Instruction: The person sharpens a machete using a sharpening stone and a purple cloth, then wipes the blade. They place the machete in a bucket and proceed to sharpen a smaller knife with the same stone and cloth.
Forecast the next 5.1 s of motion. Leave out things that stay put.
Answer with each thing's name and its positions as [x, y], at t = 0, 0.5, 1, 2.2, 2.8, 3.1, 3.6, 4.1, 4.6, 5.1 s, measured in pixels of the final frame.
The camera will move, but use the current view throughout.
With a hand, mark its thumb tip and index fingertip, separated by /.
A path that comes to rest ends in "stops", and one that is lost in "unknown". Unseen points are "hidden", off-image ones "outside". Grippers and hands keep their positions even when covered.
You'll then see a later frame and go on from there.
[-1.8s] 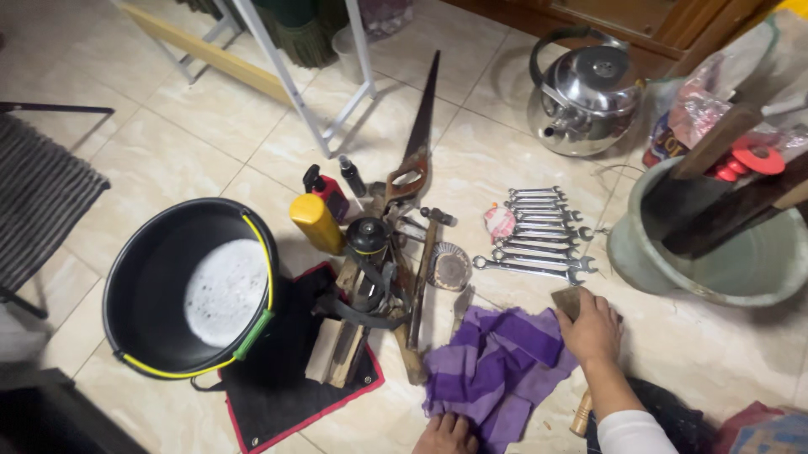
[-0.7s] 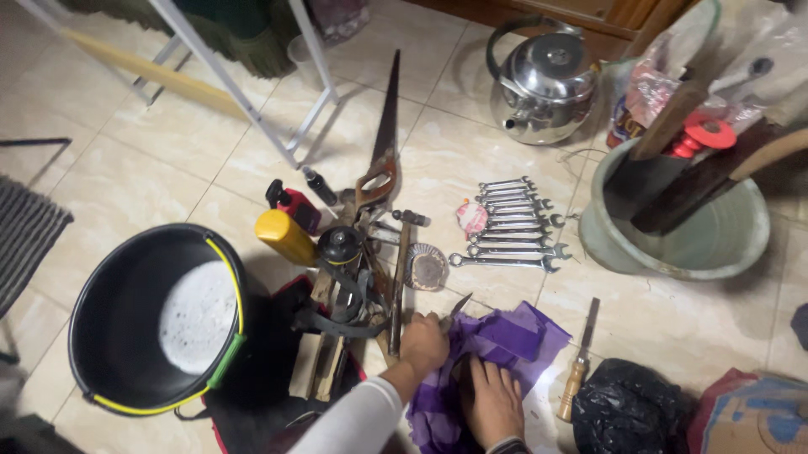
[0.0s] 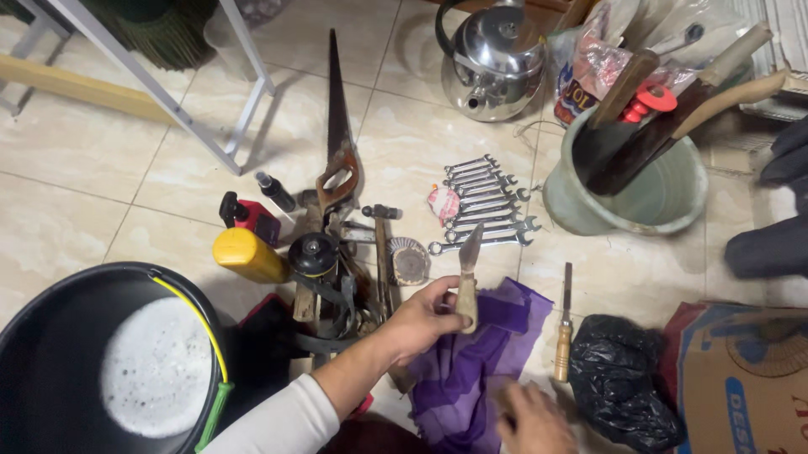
sharpening stone: [506, 411] [498, 395] [508, 411] stops
purple checked cloth: [477, 366] [477, 366] [458, 356] [441, 378] [443, 380] [429, 377] [415, 375] [435, 372] [448, 367] [440, 365]
small wooden-handled knife: [467, 280] [419, 259] [397, 279] [419, 334] [404, 303] [413, 312] [395, 299] [397, 283] [405, 298] [428, 301]
left hand: [468, 323]/[472, 286] [441, 318]/[443, 286] [414, 327]/[415, 290] [419, 369]/[426, 342] [429, 352]/[430, 316] [433, 354]/[436, 321] [422, 353]/[424, 318] [411, 339]/[421, 311] [420, 346]/[425, 325] [432, 349]/[433, 338]
right hand: [502, 423]/[508, 374] [501, 418]/[517, 380] [493, 309]/[509, 307] [444, 369]/[447, 353] [499, 339]/[485, 321] [459, 335]/[462, 313] [443, 358]/[435, 344] [479, 360]/[460, 326] [471, 347]/[465, 316] [451, 348]/[453, 321]

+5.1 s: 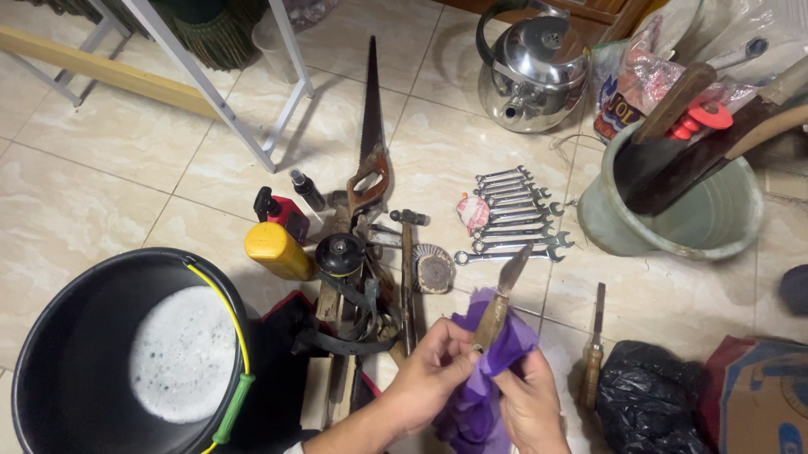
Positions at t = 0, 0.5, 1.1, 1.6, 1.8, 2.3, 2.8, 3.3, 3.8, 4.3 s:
purple checked cloth: [486, 372] [482, 375] [487, 370] [497, 368] [493, 364] [490, 359] [477, 365] [481, 357] [495, 349] [471, 355]
small wooden-handled knife: [499, 301] [505, 309] [511, 314] [510, 321] [512, 327] [506, 300] [507, 300] [504, 292] [495, 284] [498, 296]
left hand: [476, 355]/[477, 345] [483, 368]/[482, 358] [481, 369]/[483, 356] [469, 353]/[484, 343] [467, 351]/[475, 344] [478, 354]/[477, 351] [483, 360]/[479, 358] [489, 358]/[482, 355] [467, 330]/[485, 332] [473, 343]/[485, 336]
right hand: [494, 357]/[497, 331] [512, 337]/[500, 338] [527, 330]/[507, 327] [535, 346]/[502, 332] [522, 348]/[507, 329] [504, 350]/[499, 324] [503, 338]/[500, 317] [519, 309]/[502, 305] [526, 325]/[498, 327] [495, 342]/[489, 316]

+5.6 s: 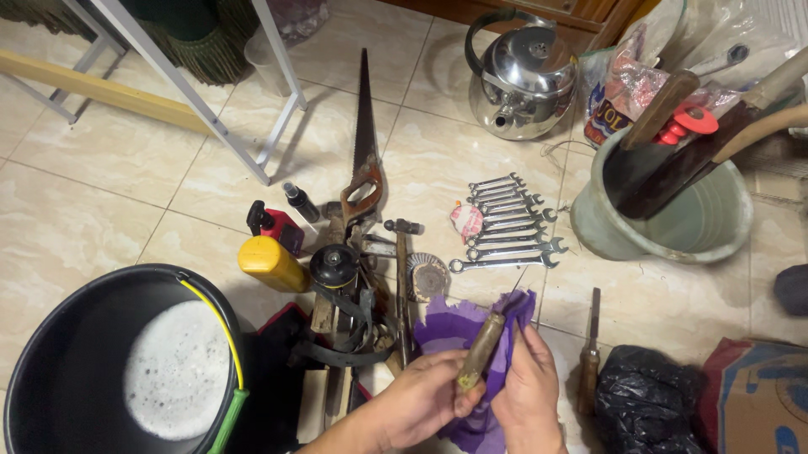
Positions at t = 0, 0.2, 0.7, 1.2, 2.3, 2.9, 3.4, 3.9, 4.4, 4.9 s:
purple checked cloth: [475, 363] [478, 362] [499, 368] [497, 377] [481, 367] [490, 369] [477, 369] [485, 358] [473, 358] [467, 345]
small wooden-handled knife: [490, 333] [491, 324] [485, 325] [500, 333] [517, 343] [507, 331] [510, 337] [506, 339] [494, 344] [487, 337]
left hand: [462, 366]/[480, 364] [458, 363]/[477, 368] [451, 363]/[488, 367] [461, 361]/[488, 366] [486, 389]/[490, 364] [464, 362]/[482, 370] [471, 374]/[468, 366] [466, 374]/[469, 366] [476, 380]/[461, 365] [478, 373]/[459, 366]
right hand: [513, 328]/[502, 319] [519, 326]/[503, 315] [544, 345]/[510, 327] [531, 355]/[495, 348] [534, 343]/[516, 331] [532, 344]/[495, 320] [532, 341]/[512, 321] [550, 333]/[543, 319] [515, 332]/[519, 324] [512, 317]/[507, 310]

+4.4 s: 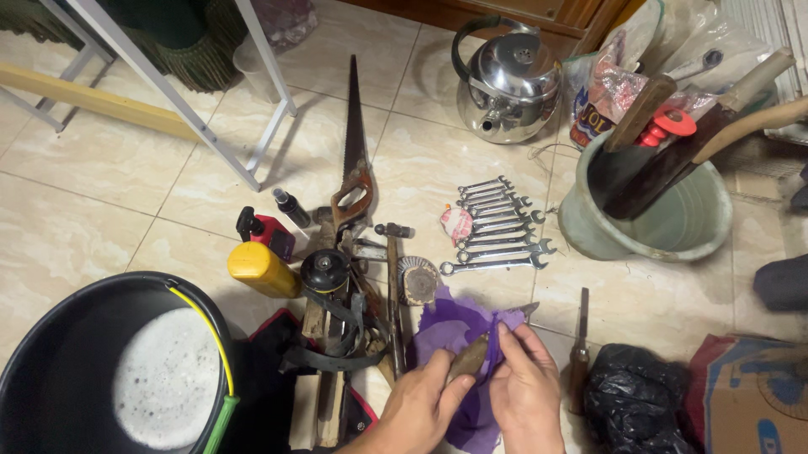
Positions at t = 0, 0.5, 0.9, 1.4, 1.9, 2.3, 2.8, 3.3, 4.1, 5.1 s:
purple checked cloth: [465, 359] [460, 346] [470, 338] [485, 353] [468, 359] [465, 356] [460, 357] [453, 350] [463, 358] [458, 358]
small wooden-handled knife: [485, 344] [478, 338] [475, 345] [463, 326] [477, 341] [476, 341] [474, 349] [463, 345] [467, 341] [465, 351]
left hand: [468, 380]/[453, 366] [470, 374]/[450, 368] [462, 387]/[445, 375] [443, 363]/[449, 363] [453, 374]/[438, 352] [459, 381]/[449, 348] [463, 392]/[451, 364] [455, 388]/[445, 358] [449, 366]/[454, 373] [448, 363]/[466, 378]
right hand: [506, 332]/[510, 325] [503, 318]/[499, 311] [511, 325]/[516, 302] [542, 333]/[534, 317] [516, 351]/[513, 336] [504, 363]/[497, 335] [496, 350]/[497, 337] [487, 338]/[486, 327] [507, 332]/[501, 317] [493, 319]/[496, 312]

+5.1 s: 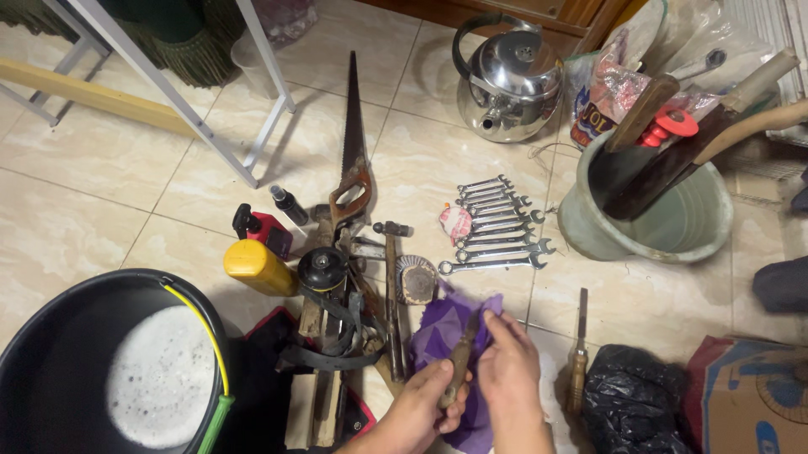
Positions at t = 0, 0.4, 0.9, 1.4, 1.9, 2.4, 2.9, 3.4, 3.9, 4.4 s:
sharpening stone: hidden hidden hidden [542, 446] [511, 397] [447, 329] [448, 343] stops
purple checked cloth: [457, 357] [472, 348] [462, 357] stops
small wooden-handled knife: [463, 349] [463, 352] [455, 344] [468, 339] [433, 336] [423, 356] [463, 397] [465, 368] [460, 368] [455, 367]
left hand: [447, 362]/[465, 377] [439, 367]/[466, 382] [437, 361]/[461, 364] [451, 357]/[473, 358] [418, 355]/[438, 356] [410, 372]/[425, 375] [452, 399]/[467, 403] [441, 398]/[449, 353] [430, 405]/[440, 357] [429, 409]/[438, 361]
right hand: [492, 317]/[495, 311] [519, 310]/[527, 297] [517, 399]/[533, 374] outside/[565, 450] [500, 418]/[519, 385] [458, 363]/[441, 353] [471, 393]/[464, 387] [465, 389]/[478, 364] [464, 403]/[461, 363] [467, 404]/[459, 363]

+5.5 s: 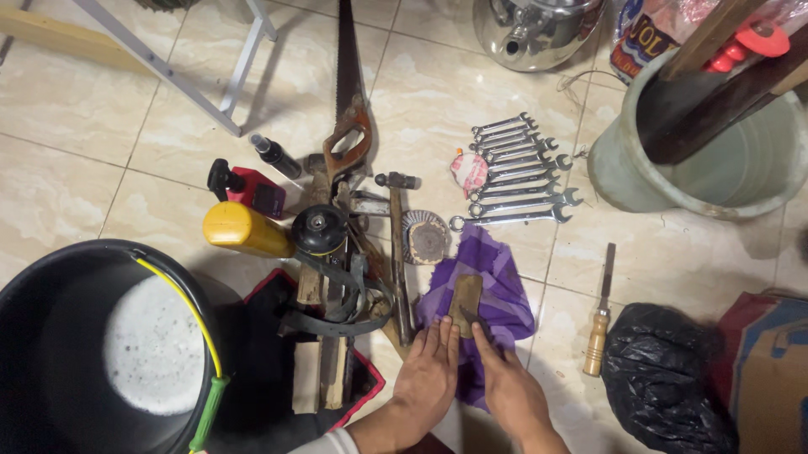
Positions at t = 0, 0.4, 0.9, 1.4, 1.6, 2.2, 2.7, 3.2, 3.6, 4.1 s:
small wooden-handled knife: [473, 327] [475, 324] [477, 298] [474, 329] [473, 326] [474, 294] [473, 326] [474, 298] [478, 292] [473, 329]
right hand: [489, 361]/[479, 322] [489, 361]/[480, 321] [490, 332]/[478, 292] [485, 366]/[477, 327] [485, 364]/[477, 326] [488, 332]/[476, 291] [485, 365]/[477, 326] [492, 335]/[478, 294] [489, 332]/[478, 291] [493, 370]/[479, 330]

